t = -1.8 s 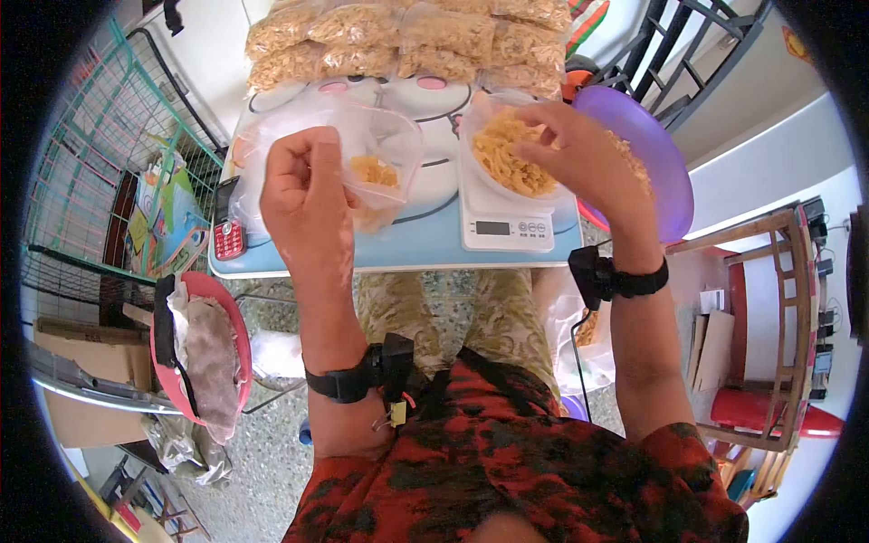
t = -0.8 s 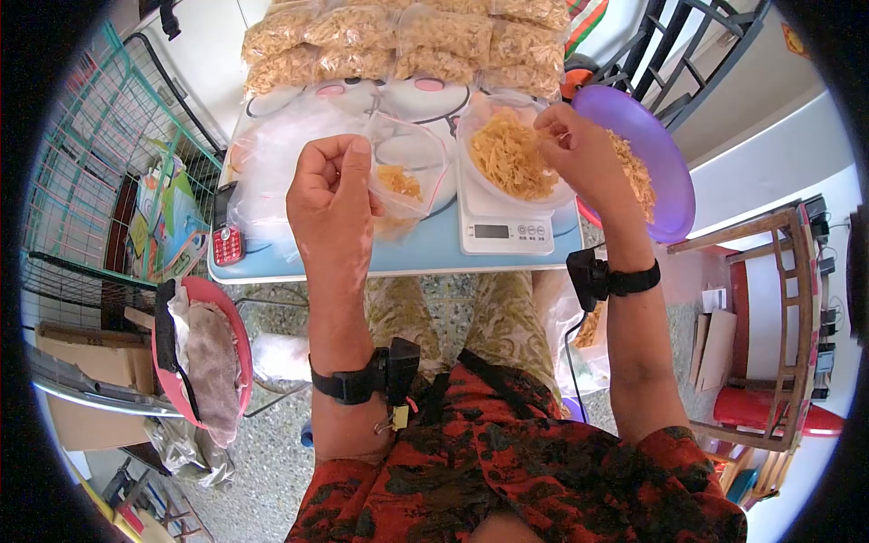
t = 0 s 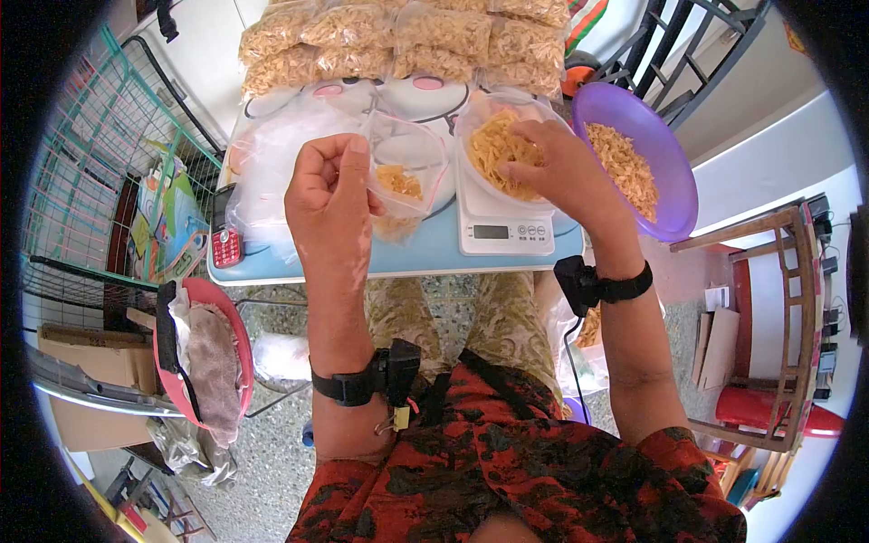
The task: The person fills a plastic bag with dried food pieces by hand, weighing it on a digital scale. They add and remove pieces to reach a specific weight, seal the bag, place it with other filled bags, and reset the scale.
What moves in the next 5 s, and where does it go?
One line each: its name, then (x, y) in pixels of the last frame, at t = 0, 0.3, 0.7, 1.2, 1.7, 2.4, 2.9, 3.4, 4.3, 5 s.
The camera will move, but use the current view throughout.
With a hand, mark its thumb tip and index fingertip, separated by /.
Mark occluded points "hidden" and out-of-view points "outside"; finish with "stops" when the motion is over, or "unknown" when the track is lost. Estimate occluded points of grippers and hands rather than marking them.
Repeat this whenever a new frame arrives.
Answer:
clear zip bag with dried food: (402, 179) (401, 180) (404, 181) (404, 180) (408, 179) (413, 179) (416, 197) (416, 214) (405, 196) (398, 187)
handful of dried yellow food pieces: hidden (526, 154) (548, 136) (515, 155) (539, 121) (539, 103) (411, 143) (420, 179) hidden hidden
left hand: (359, 138)/(362, 143) (359, 140)/(362, 145) (363, 140)/(365, 146) (362, 140)/(367, 144) (366, 138)/(367, 144) (377, 141)/(378, 144) (380, 146)/(382, 146) (398, 148)/(401, 154) (365, 148)/(373, 154) (350, 145)/(356, 150)
right hand: (512, 164)/(520, 132) (514, 159)/(520, 145) (527, 138)/(532, 128) (508, 160)/(509, 141) (550, 105)/(540, 105) (565, 89)/(541, 78) (416, 140)/(413, 130) (411, 188)/(421, 178) (430, 173)/(408, 170) (449, 185)/(441, 162)

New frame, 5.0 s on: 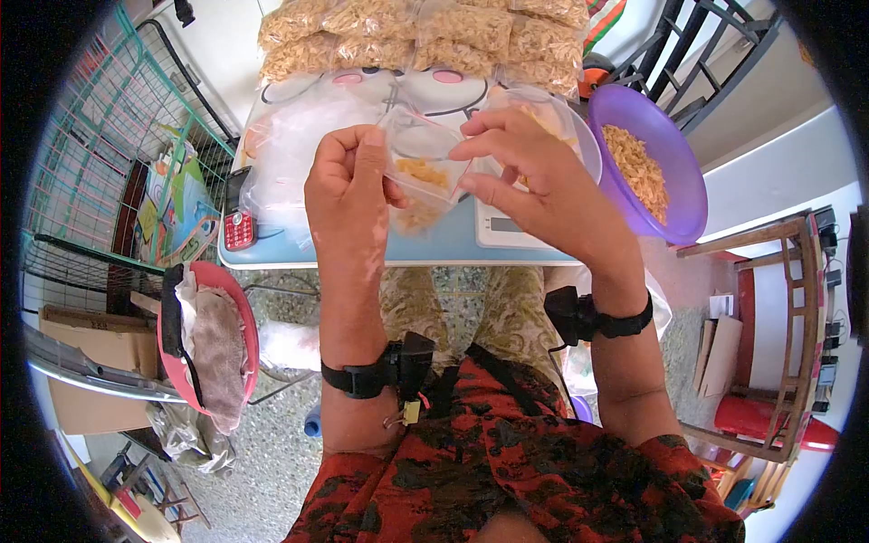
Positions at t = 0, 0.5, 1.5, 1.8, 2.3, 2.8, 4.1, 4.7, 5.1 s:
clear zip bag with dried food: (424, 172) (428, 171) (425, 169) (426, 169) (425, 168) (429, 169) (431, 170) (444, 172) (451, 170)
handful of dried yellow food pieces: hidden hidden hidden hidden hidden (553, 139) (535, 156) (558, 118) (533, 102)
left hand: (378, 128)/(382, 135) (379, 131)/(384, 136) (376, 128)/(383, 133) (380, 128)/(387, 131) (381, 126)/(386, 133) (383, 125)/(389, 132) (388, 130)/(393, 135) (405, 129)/(409, 134) (416, 127)/(421, 131)
right hand: (476, 173)/(469, 150) (507, 131)/(500, 114) (532, 147)/(531, 141) (543, 131)/(546, 110) (533, 135)/(529, 112) (538, 146)/(542, 127) (535, 163)/(535, 142) (570, 108)/(554, 98) (560, 92)/(530, 65)

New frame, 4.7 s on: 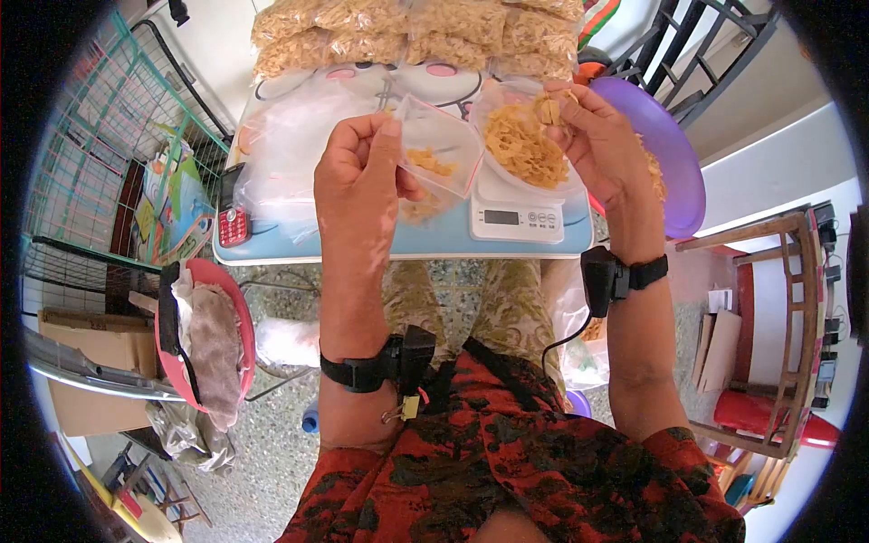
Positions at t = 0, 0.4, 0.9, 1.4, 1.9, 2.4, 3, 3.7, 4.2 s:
clear zip bag with dried food: (434, 163) (441, 161) (439, 187) (431, 190) (422, 192) (403, 168) (418, 158) (420, 157) (433, 147)
handful of dried yellow food pieces: (551, 109) (523, 91) (438, 143) hidden hidden hidden hidden hidden hidden
left hand: (394, 120)/(399, 126) (405, 119)/(411, 122) (408, 124)/(414, 131) (397, 127)/(404, 134) (404, 133)/(404, 140) (360, 129)/(366, 137) (376, 121)/(383, 128) (378, 121)/(384, 127) (385, 111)/(392, 112)
right hand: (563, 98)/(547, 89) (550, 80)/(519, 54) (429, 156)/(434, 148) (435, 157)/(421, 147) (427, 219)/(431, 188) (473, 154)/(458, 136) (528, 154)/(523, 106) (535, 132)/(533, 115) (543, 141)/(541, 122)

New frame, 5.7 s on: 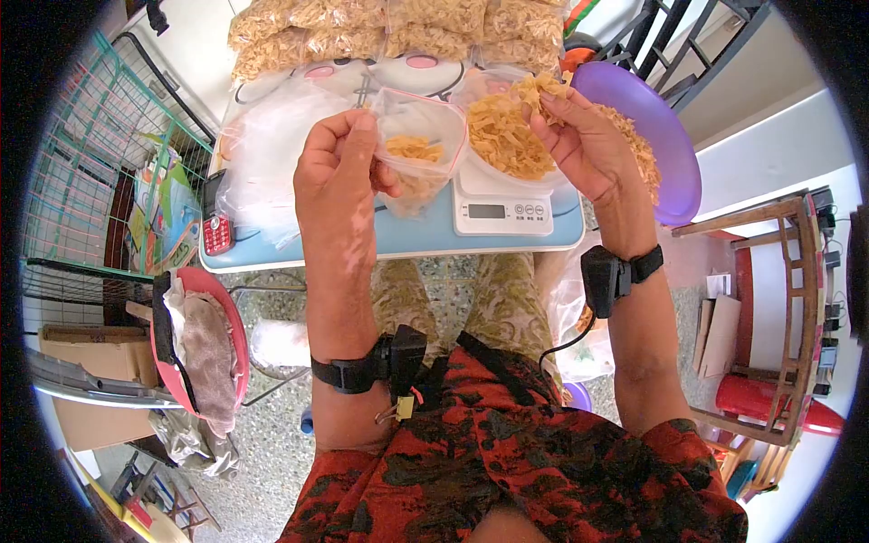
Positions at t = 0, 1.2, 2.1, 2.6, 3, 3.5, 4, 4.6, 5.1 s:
clear zip bag with dried food: (415, 151) (411, 179) (411, 181) (400, 184) (396, 172) (396, 184) (391, 183) (414, 178) (412, 178)
handful of dried yellow food pieces: (540, 95) (397, 150) (405, 149) hidden hidden hidden hidden hidden hidden
left hand: (368, 117)/(375, 117) (362, 123)/(371, 124) (378, 126)/(386, 125) (364, 123)/(373, 124) (351, 129)/(360, 128) (371, 134)/(376, 133) (353, 135)/(354, 131) (374, 155)/(363, 139) (374, 157)/(355, 132)
right hand: (550, 91)/(542, 87) (414, 152)/(421, 134) (406, 144)/(419, 142) (395, 162)/(401, 157) (413, 151)/(412, 144) (408, 209)/(401, 186) (414, 197)/(406, 179) (463, 233)/(463, 224) (514, 263)/(512, 251)

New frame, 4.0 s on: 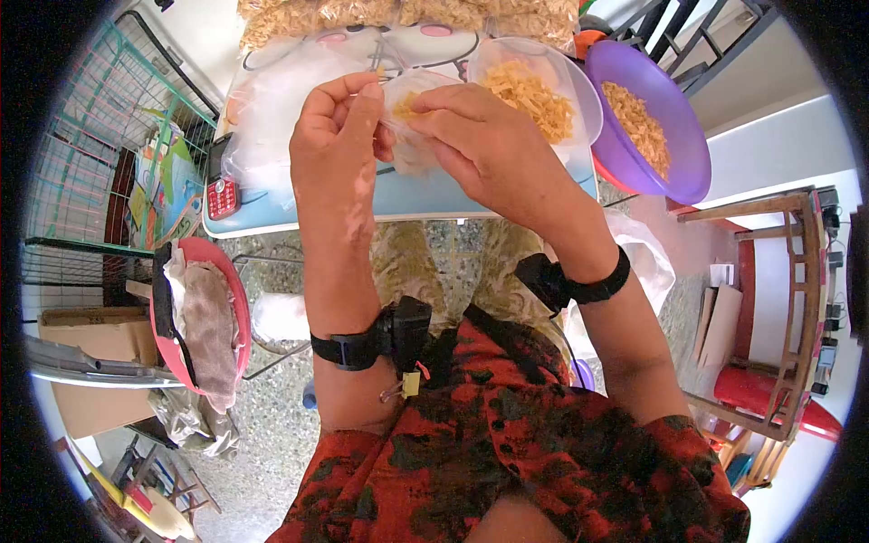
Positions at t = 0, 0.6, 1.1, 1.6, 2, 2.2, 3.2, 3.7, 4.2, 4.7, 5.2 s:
clear zip bag with dried food: (413, 132) (438, 127) (434, 130) (441, 138) (442, 150) (424, 144) (409, 110) (422, 107) (428, 109) (427, 107) (431, 99)
left hand: (377, 82)/(375, 81) (397, 103)/(383, 90) (397, 105)/(377, 82) (406, 84)/(386, 59) (426, 82)/(423, 55) (380, 86)/(367, 75) (381, 79)/(376, 85) (389, 79)/(383, 84) (399, 98)/(392, 87) (398, 96)/(390, 83) (396, 68)/(394, 70)
right hand: (437, 147)/(430, 128) (488, 184)/(490, 172) (534, 223)/(532, 210) (563, 197)/(565, 181) (461, 95)/(465, 65) (438, 101)/(444, 97) (460, 91)/(454, 58) (470, 111)/(468, 87) (502, 261)/(505, 256) (509, 274)/(504, 266) (532, 269)/(525, 263)

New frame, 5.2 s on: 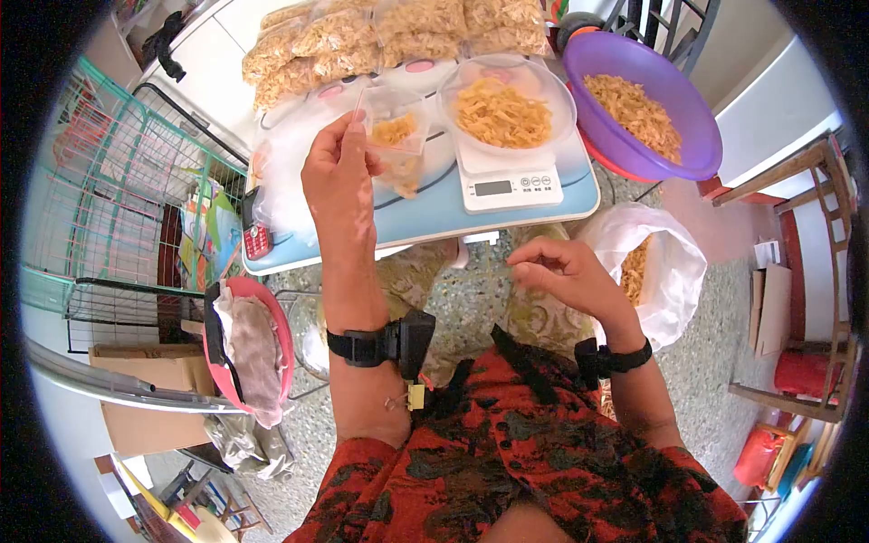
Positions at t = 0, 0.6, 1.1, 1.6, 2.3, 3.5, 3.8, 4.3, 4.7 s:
clear zip bag with dried food: (395, 136) (373, 139) (394, 123) (406, 112) stops
handful of dried yellow food pieces: hidden hidden hidden hidden (506, 77) (511, 82) (500, 93) (480, 118) (493, 88)
left hand: (357, 119)/(362, 119) (318, 111)/(329, 108) (356, 92)/(361, 93) (378, 83)/(381, 84) (365, 91)/(367, 90) stops
right hand: (521, 271)/(517, 267) (565, 174)/(557, 173) (543, 104)/(538, 81) (485, 116)/(469, 83) (512, 91)/(516, 76) (503, 94)/(508, 90) (492, 104)/(500, 87) (486, 128)/(475, 106) (504, 98)/(506, 90)

